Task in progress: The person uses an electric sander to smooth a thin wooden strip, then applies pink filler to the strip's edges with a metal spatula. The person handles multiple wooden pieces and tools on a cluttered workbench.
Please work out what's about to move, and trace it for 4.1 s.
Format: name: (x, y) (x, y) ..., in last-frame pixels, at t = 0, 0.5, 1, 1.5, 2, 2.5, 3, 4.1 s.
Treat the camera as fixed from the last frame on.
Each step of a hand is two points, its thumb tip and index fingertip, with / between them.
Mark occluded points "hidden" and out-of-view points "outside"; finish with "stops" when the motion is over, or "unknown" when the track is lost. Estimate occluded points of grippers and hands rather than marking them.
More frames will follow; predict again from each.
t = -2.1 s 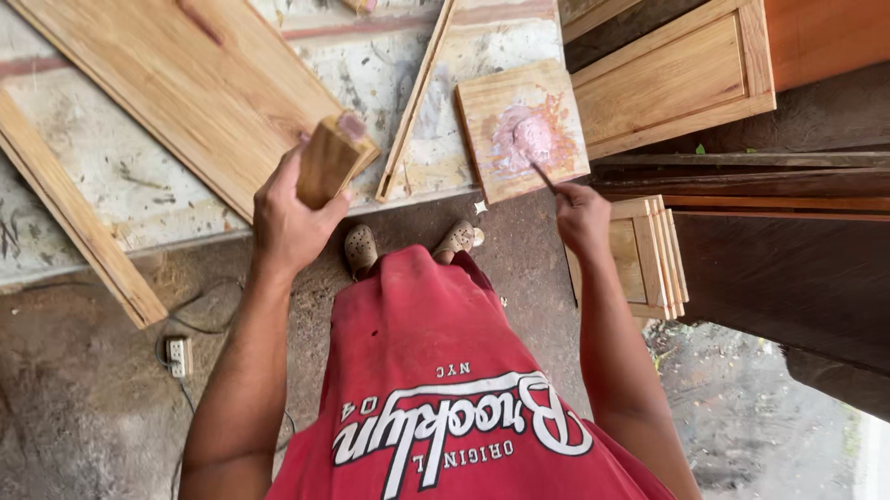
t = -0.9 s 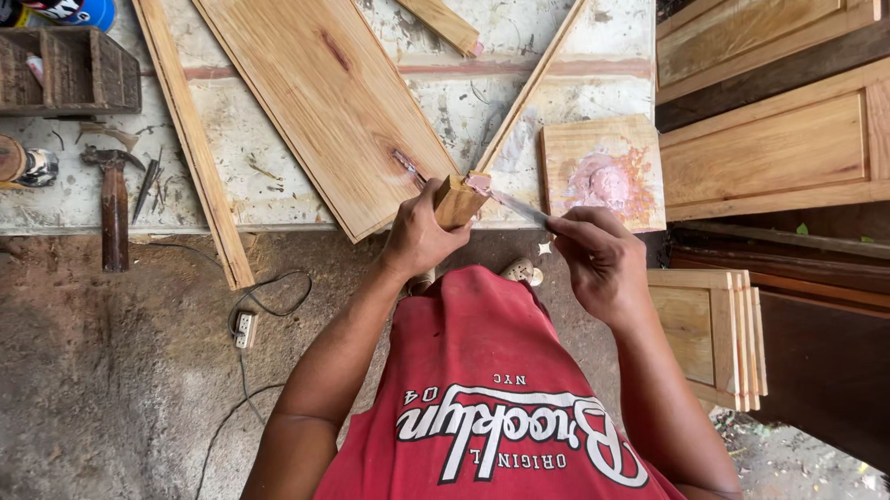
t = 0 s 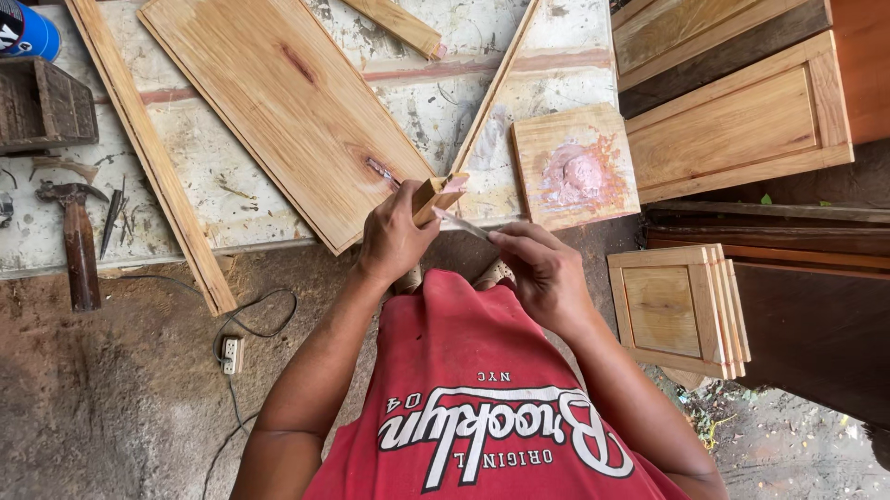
short wooden rail with tenon ends: (428, 203) (431, 203) (429, 201) (429, 200) (424, 193) (385, 213) (427, 214) (423, 204)
metal spatula: (476, 231) (502, 205) (502, 211) (510, 202) (588, 211) (582, 208) (568, 213) (496, 203)
left hand: (440, 215)/(424, 186) (444, 218)/(425, 184) (449, 209)/(434, 161) (428, 194)/(442, 152) (434, 203)/(429, 170) (420, 207)/(405, 182) (456, 221)/(433, 181) (457, 215)/(450, 158)
right hand: (503, 246)/(496, 226) (526, 234)/(519, 216) (527, 238)/(521, 218) (529, 232)/(523, 211) (598, 233)/(594, 220) (607, 222)/(597, 212) (589, 234)/(578, 219) (513, 247)/(512, 219)

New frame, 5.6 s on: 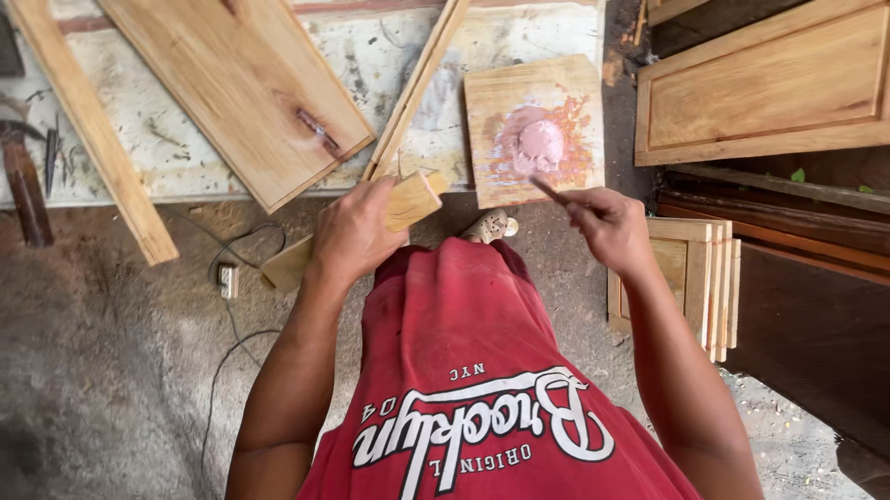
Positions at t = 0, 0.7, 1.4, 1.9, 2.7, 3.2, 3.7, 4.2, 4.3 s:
short wooden rail with tenon ends: (359, 229) (359, 234) (359, 236) (360, 234) (363, 222) (361, 222) (360, 215) (328, 155) (298, 173)
metal spatula: (555, 194) (502, 209) (498, 203) (494, 196) (506, 200) (506, 184) (501, 200) (561, 159) (566, 178)
left hand: (400, 221)/(388, 178) (409, 235)/(406, 186) (408, 238)/(404, 183) (409, 239)/(407, 185) (412, 231)/(409, 175) (415, 232)/(415, 177) (408, 213)/(400, 163) (365, 169)/(335, 128) (325, 147)/(300, 115)
right hand: (568, 208)/(561, 194) (535, 217)/(528, 205) (536, 212)/(520, 197) (531, 206)/(512, 188) (530, 215)/(518, 198) (542, 194)/(522, 181) (530, 214)/(515, 199) (587, 190)/(575, 174) (583, 191)/(578, 179)

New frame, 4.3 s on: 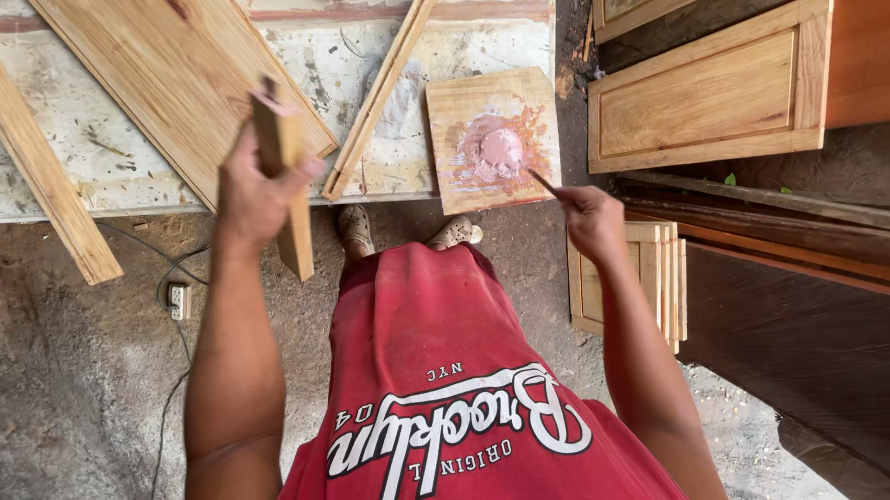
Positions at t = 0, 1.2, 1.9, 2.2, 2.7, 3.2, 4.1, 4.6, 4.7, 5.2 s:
short wooden rail with tenon ends: (285, 181) (297, 134) (279, 105) (266, 108) (265, 96) (292, 109) (360, 144) (377, 149) (376, 152) (366, 143)
metal spatula: (547, 185) (495, 240) (417, 253) (409, 248) (401, 247) (533, 209) (486, 214) (421, 240) (416, 238) (412, 254)
left hand: (314, 155)/(286, 122) (293, 119)/(262, 100) (278, 99)/(236, 64) (261, 97)/(223, 61) (273, 98)/(202, 59) (279, 101)/(227, 50) (355, 120)/(350, 84) (375, 129)/(377, 88) (376, 132)/(380, 90) (360, 122)/(365, 81)
right hand: (563, 198)/(558, 186) (504, 250)/(496, 234) (434, 275)/(430, 258) (431, 270)/(427, 253) (419, 279)/(415, 260) (544, 226)/(545, 215) (511, 230)/(501, 218) (451, 257)/(441, 242) (447, 253)/(436, 239) (442, 266)/(431, 254)

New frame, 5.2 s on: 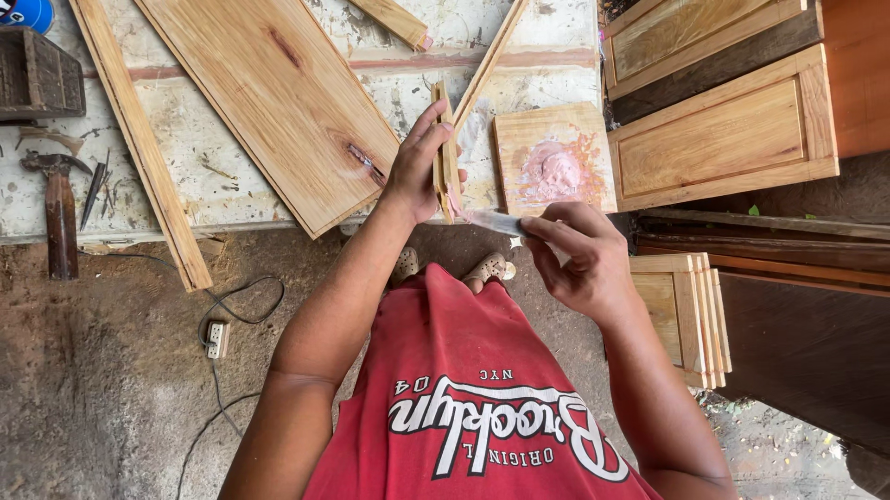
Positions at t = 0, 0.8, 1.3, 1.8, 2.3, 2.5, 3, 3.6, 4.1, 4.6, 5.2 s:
short wooden rail with tenon ends: (446, 150) (451, 144) (446, 138) (456, 137) (441, 113) (461, 98) (538, 109) (484, 100) (523, 131) stops
metal spatula: (506, 224) (506, 221) (509, 223) (523, 221) (565, 216) (559, 223) (564, 211) (570, 221) (579, 206) (593, 190) (575, 197)
left hand: (448, 129)/(447, 102) (445, 116)/(447, 93) (443, 107)/(444, 85) (451, 107)/(451, 83) (479, 125)/(447, 82) (511, 134)/(480, 77) (567, 145)/(558, 85) (519, 121)/(490, 85) (512, 128)/(499, 79) (507, 118)/(510, 85) (508, 122)/(497, 85)
right hand: (530, 235)/(526, 220) (530, 236)/(524, 221) (536, 236)/(533, 221) (555, 239)/(551, 223) (576, 229)/(573, 221) (576, 234)/(570, 226) (579, 240)/(574, 216) (581, 237)/(576, 227) (585, 227)/(578, 209) (602, 222)/(600, 200) (587, 211)/(573, 195)

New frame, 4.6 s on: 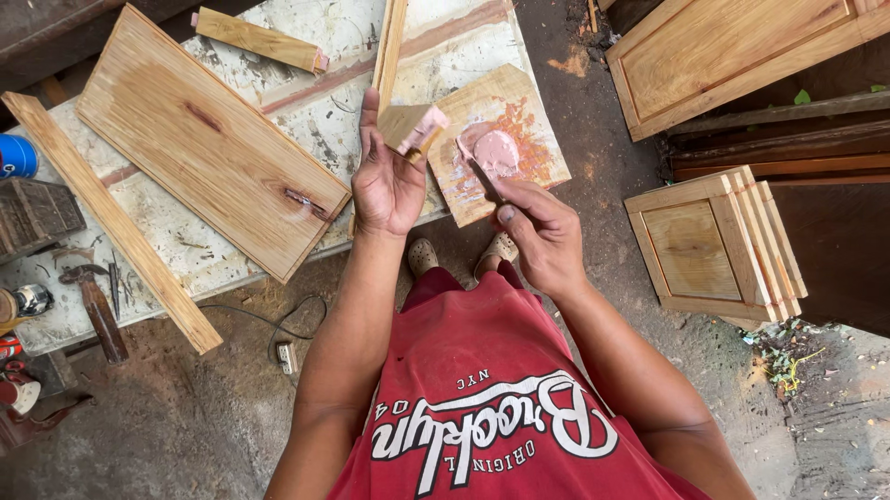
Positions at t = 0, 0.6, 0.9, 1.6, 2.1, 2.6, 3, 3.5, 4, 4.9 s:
short wooden rail with tenon ends: (406, 128) (406, 129) (415, 135) (442, 157) (434, 194) (430, 199) (432, 196) (373, 208) (360, 251) (366, 236)
metal spatula: (484, 181) (480, 187) (519, 156) (502, 110) (475, 166) (474, 184) (463, 181) (547, 179) (521, 189) (475, 206)
left hand: (372, 135)/(371, 93) (375, 139)/(360, 98) (378, 142)/(387, 115) (478, 183)/(430, 144) (447, 215)/(431, 166) (442, 220)/(430, 168) (439, 225)/(429, 170) (388, 237)/(359, 192) (396, 249)/(385, 194) (399, 244)/(412, 197)
right hand: (505, 211)/(495, 188) (497, 198)/(480, 183) (500, 184)/(507, 155) (475, 157)/(490, 117) (512, 184)/(492, 171) (506, 202)/(492, 184) (500, 204)/(481, 186) (544, 180)/(541, 173) (535, 194)/(532, 190) (510, 212)/(495, 202)

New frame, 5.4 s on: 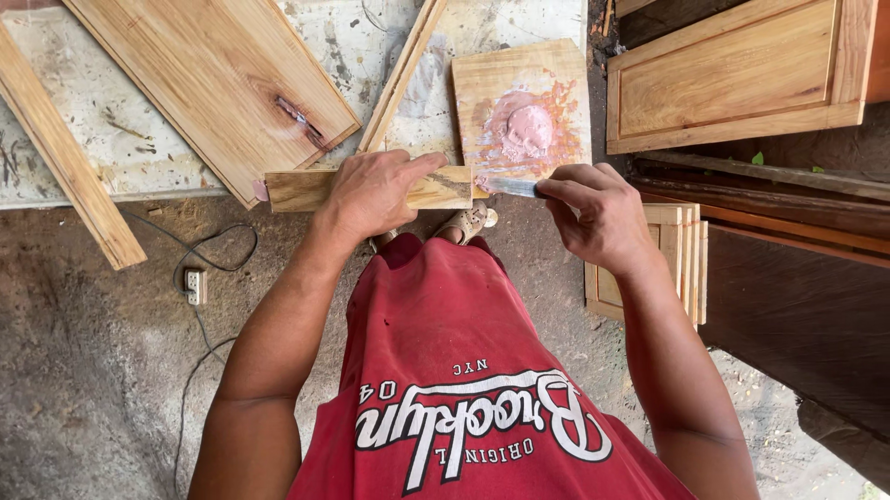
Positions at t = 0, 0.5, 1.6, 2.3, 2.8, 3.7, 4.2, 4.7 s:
short wooden rail with tenon ends: (373, 189) (375, 176) (190, 168) (183, 253) (232, 239) (332, 141) (368, 155) (332, 155)
metal spatula: (517, 187) (520, 188) (537, 177) (548, 151) (629, 173) (645, 132) stops
long grooved wooden strip: (47, 128) (47, 128) (47, 128) (47, 128) (47, 128) (47, 128) (47, 128) (79, 138)
left hand: (407, 203)/(442, 155) (410, 188)/(443, 140) (81, 162)/(116, 98) (117, 260)/(125, 231) (175, 239)/(176, 212) (331, 180)/(340, 149) (246, 238)/(244, 228) (277, 222)/(289, 213)
right hand: (553, 196)/(545, 183) (553, 200)/(545, 191) (556, 189)/(554, 181) (558, 161)/(589, 161) (648, 168)/(667, 167) (386, 200)/(367, 130) (406, 173)/(382, 124) (381, 186)/(350, 139)

